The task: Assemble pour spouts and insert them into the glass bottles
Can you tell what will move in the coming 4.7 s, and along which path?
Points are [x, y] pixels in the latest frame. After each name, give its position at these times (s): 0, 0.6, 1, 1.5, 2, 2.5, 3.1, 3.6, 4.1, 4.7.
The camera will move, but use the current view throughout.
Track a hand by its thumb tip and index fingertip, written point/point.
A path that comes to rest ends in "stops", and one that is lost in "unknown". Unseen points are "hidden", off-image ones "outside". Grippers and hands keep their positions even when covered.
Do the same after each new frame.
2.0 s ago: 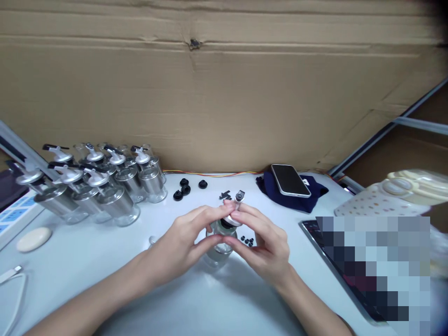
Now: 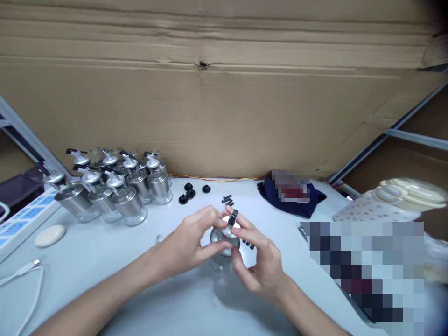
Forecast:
steel-sleeved glass bottle with pour spout: [223, 244] [162, 201] [150, 201] stops
silver pour spout: hidden [180, 238] [180, 238] [180, 238] [180, 238] [186, 230] [201, 233] [206, 232] [210, 232] [213, 239]
small black spout cap: hidden hidden hidden hidden hidden hidden hidden [238, 227] [227, 216] [222, 224]
left hand: [230, 245]/[226, 235] [161, 183]/[151, 177] [149, 184]/[149, 162] [148, 186]/[149, 165] [181, 227]/[186, 232] [186, 236]/[192, 230] [208, 228]/[205, 210] [213, 224]/[208, 210] [216, 227]/[211, 212] [219, 231]/[213, 214]
right hand: [236, 249]/[229, 233] [261, 253]/[271, 230] [261, 272]/[260, 249] [238, 252]/[228, 253] [250, 204]/[246, 206] [249, 207]/[244, 209] [249, 239]/[252, 239] [243, 230]/[242, 231] [230, 216]/[222, 214] [222, 227]/[223, 224]

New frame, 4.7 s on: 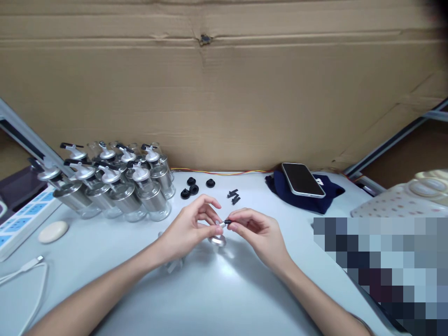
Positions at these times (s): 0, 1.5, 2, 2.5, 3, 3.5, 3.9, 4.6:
silver pour spout: [218, 238] [222, 223] [238, 211] [238, 213] [236, 217] [233, 225] [226, 216] [232, 215]
small black spout cap: [227, 222] [221, 209] hidden hidden hidden hidden hidden hidden
black ribbed rubber stopper: [185, 194] [185, 194] [187, 192] [209, 206] [224, 217] [225, 225] [220, 217] [230, 219]
left hand: [224, 230]/[218, 211] [212, 207]/[208, 206] [186, 197]/[193, 188] [203, 209]/[212, 201] [221, 222]/[225, 216] [225, 226]/[232, 226] [221, 222]/[225, 219] [224, 221]/[225, 209]
right hand: [228, 225]/[229, 222] [224, 230]/[221, 214] [236, 218]/[237, 203] [240, 210]/[236, 205] [239, 215]/[238, 215] [237, 225]/[238, 225] [231, 217]/[226, 213] [230, 225]/[229, 213]

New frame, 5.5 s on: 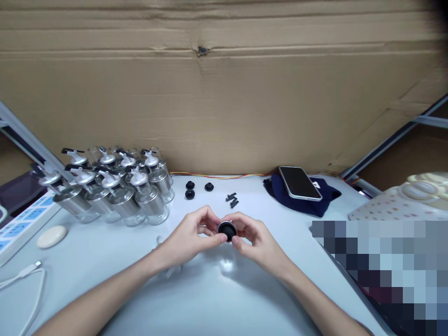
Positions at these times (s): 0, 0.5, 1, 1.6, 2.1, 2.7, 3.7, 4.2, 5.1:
silver pour spout: [227, 228] [225, 229] [223, 230] [224, 224] [223, 224] [218, 218] [217, 222] [217, 222] [222, 233]
black ribbed rubber stopper: [227, 232] [224, 234] [223, 234] [224, 229] [224, 231] [217, 225] [214, 228] [213, 228] [217, 235]
black plastic spout lever: hidden hidden hidden hidden hidden [234, 204] [234, 206] [236, 213] [234, 225]
left hand: [226, 237]/[217, 229] [223, 239]/[215, 230] [219, 242]/[215, 233] [220, 237]/[223, 225] [221, 240]/[229, 226] [218, 230]/[223, 221] [215, 232]/[218, 206] [215, 232]/[220, 210] [221, 243]/[231, 209]
right hand: [229, 241]/[222, 228] [229, 241]/[222, 232] [226, 242]/[223, 234] [230, 237]/[226, 227] [229, 239]/[232, 230] [244, 211]/[237, 213] [239, 219]/[232, 214] [246, 217]/[239, 218] [236, 217]/[231, 219]

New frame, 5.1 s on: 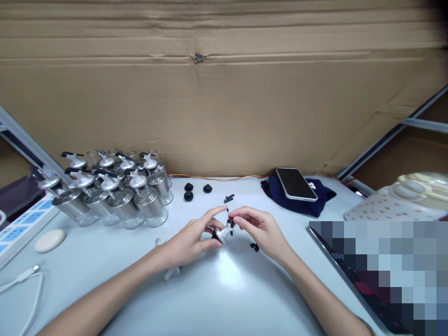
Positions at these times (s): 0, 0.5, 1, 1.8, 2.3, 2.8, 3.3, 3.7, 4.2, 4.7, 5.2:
silver pour spout: [221, 234] [222, 234] [224, 237] [225, 237] [223, 237] [220, 222] [222, 229] [220, 225] [221, 214] [239, 201] [245, 200]
black ribbed rubber stopper: [215, 236] [217, 237] [217, 239] [218, 239] [217, 239] hidden hidden hidden [210, 220] [235, 208] [245, 206]
black plastic spout lever: [232, 226] [234, 227] [233, 228] [234, 227] [233, 227] [224, 209] [227, 214] [224, 210] [229, 202] [246, 191] [253, 190]
left hand: [219, 244]/[229, 210] [222, 243]/[235, 215] [224, 247]/[235, 217] [225, 249]/[232, 215] [225, 249]/[232, 216] [223, 234]/[224, 206] [225, 241]/[225, 212] [226, 236]/[223, 208] [218, 228]/[219, 197] [165, 143]/[160, 142] [155, 138]/[155, 131]
right hand: [234, 219]/[229, 220] [235, 218]/[231, 222] [231, 220]/[233, 222] [232, 217]/[235, 219] [232, 220]/[232, 220] [226, 228]/[224, 212] [229, 227]/[228, 227] [226, 230]/[226, 224] [219, 211]/[219, 212] [241, 197]/[242, 198] [251, 195]/[250, 196]

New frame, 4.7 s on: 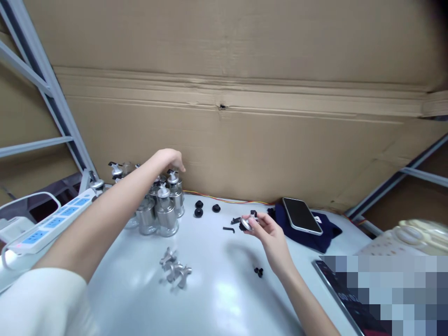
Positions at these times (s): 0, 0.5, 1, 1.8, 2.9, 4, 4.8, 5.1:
silver pour spout: [246, 223] [256, 223] [261, 220] [239, 233] [234, 235] [227, 234] stops
black ribbed rubber stopper: [243, 227] [252, 226] [257, 224] hidden hidden hidden hidden hidden
black plastic spout lever: [253, 214] [263, 214] [270, 210] [244, 222] [236, 225] [230, 225] stops
steel-sleeved glass bottle: hidden [178, 172] [216, 201] [227, 263] [226, 262] [225, 258] stops
steel-sleeved glass bottle: hidden hidden hidden hidden hidden hidden [163, 132] [129, 161]
pair of steel-sleeved glass bottles: hidden hidden hidden hidden hidden hidden [125, 155] [80, 98]
left hand: [188, 163]/[184, 161] [182, 158]/[183, 153] [221, 169]/[215, 158] [238, 250]/[233, 221] [217, 246]/[227, 232] [143, 171]/[144, 170] [131, 143]/[126, 143] [56, 41]/[49, 56]
right hand: [249, 217]/[250, 219] [258, 216]/[257, 218] [267, 214]/[261, 212] [243, 228]/[233, 221] [232, 246]/[228, 215] [157, 173]/[156, 171] [165, 110]/[167, 114] [125, 134]/[137, 137]

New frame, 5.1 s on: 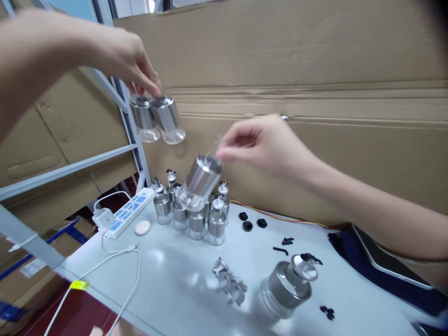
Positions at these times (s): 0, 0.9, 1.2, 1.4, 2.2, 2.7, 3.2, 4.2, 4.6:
silver pour spout: [304, 267] [304, 267] [304, 267] [304, 267] [235, 173] [226, 178] stops
black plastic spout lever: [311, 259] [311, 259] [311, 259] [311, 259] [236, 168] [228, 172] stops
steel-sleeved glass bottle: [284, 287] [284, 287] [284, 287] [284, 287] [232, 189] [227, 191] stops
steel-sleeved glass bottle: [202, 177] [198, 224] [201, 221] stops
pair of steel-sleeved glass bottles: [156, 116] [169, 223] [175, 215] [175, 215] [175, 215] [175, 215] [175, 215] [174, 223] [174, 224]
steel-sleeved glass bottle with pour spout: [162, 205] [162, 205] [162, 205] [162, 205] [162, 205] [159, 189] [159, 190] [169, 192] [172, 194]
left hand: [151, 73]/[140, 84] [175, 217]/[166, 222] [181, 208]/[177, 210] [181, 208]/[180, 205] [137, 170]/[150, 172] [156, 171]/[165, 179] [158, 175]/[168, 181] [170, 186]/[173, 187] [164, 205]/[154, 180]
right hand: [213, 158]/[221, 159] [201, 217]/[203, 218] [218, 219]/[215, 209] [296, 286]/[266, 231] [226, 176]/[229, 177] [220, 187]/[220, 182] [218, 191]/[219, 186] [229, 195]/[215, 191] [220, 223]/[239, 192]

